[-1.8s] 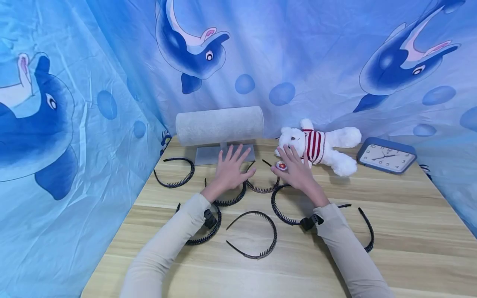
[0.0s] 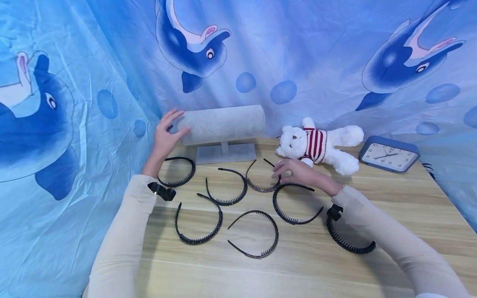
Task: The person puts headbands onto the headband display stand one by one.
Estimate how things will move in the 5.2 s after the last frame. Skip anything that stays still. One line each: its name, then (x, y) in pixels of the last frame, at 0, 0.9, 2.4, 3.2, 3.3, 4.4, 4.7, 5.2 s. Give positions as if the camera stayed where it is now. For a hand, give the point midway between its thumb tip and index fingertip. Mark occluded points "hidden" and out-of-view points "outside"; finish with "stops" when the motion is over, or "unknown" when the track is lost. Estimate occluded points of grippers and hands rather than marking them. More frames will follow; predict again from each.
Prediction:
pink beaded toothed headband: (264, 190) (262, 190) (263, 178) (277, 143) (279, 141) (281, 115) (277, 113) (269, 113)
right hand: (273, 180) (270, 185) (272, 178) (284, 148) (286, 146) (284, 126) (277, 121) (268, 118)

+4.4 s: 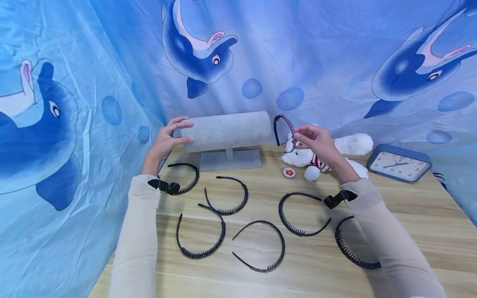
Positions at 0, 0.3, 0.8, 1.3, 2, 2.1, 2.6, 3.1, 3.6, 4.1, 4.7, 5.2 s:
pink beaded toothed headband: (288, 123) (284, 120) (275, 120) (269, 122) (267, 122) (267, 122) (267, 123) (264, 124) (263, 123) (262, 124) (258, 125) (254, 123)
right hand: (291, 133) (284, 128) (275, 124) (268, 125) (266, 123) (265, 124) (264, 125) (260, 127) (256, 122) (256, 124) (252, 123) (247, 123)

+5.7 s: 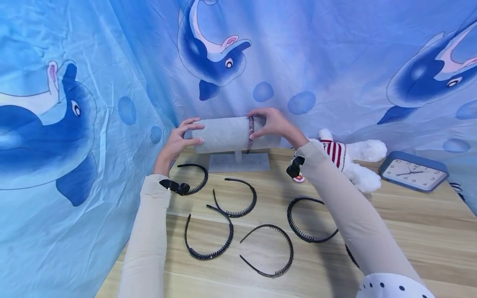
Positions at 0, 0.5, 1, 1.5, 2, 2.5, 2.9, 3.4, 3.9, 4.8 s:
pink beaded toothed headband: (252, 127) (238, 128) (230, 129) (217, 131) (214, 131) (211, 133) stops
right hand: (245, 126) (231, 127) (223, 129) (209, 130) (206, 129) (216, 132) (230, 153) (242, 190) (248, 201) (261, 206)

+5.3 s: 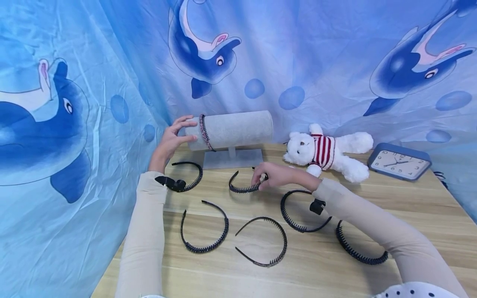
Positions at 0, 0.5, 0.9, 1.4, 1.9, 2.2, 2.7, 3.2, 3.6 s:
black toothed headband: (250, 190) (251, 177) (259, 166) (270, 158) (282, 147) (288, 139) (296, 131) (290, 120) (284, 119)
right hand: (252, 189) (256, 179) (263, 169) (273, 162) (284, 151) (290, 144) (298, 135) (291, 127) (283, 122)

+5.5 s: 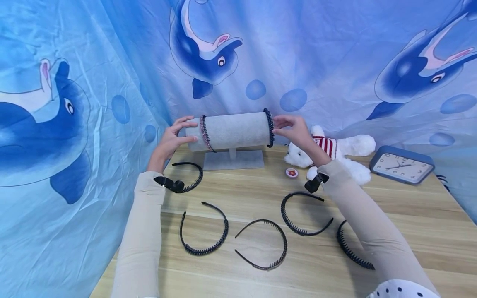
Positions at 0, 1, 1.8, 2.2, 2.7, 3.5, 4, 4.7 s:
black toothed headband: (271, 124) (266, 125) (254, 126) (248, 127) (238, 127) (226, 129) (218, 130) (213, 130)
right hand: (269, 124) (262, 121) (251, 122) (244, 122) (234, 123) (221, 124) (213, 124) (210, 124)

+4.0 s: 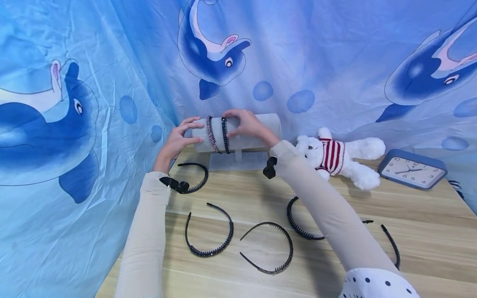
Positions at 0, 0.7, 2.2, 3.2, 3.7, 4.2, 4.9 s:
thin toothed headband with pale pink beads: (291, 254) (291, 254) (292, 255) (282, 241) (276, 229) (270, 199) (282, 166)
right hand: (220, 125) (217, 125) (283, 241) (283, 234) (281, 221) (278, 196) (286, 167)

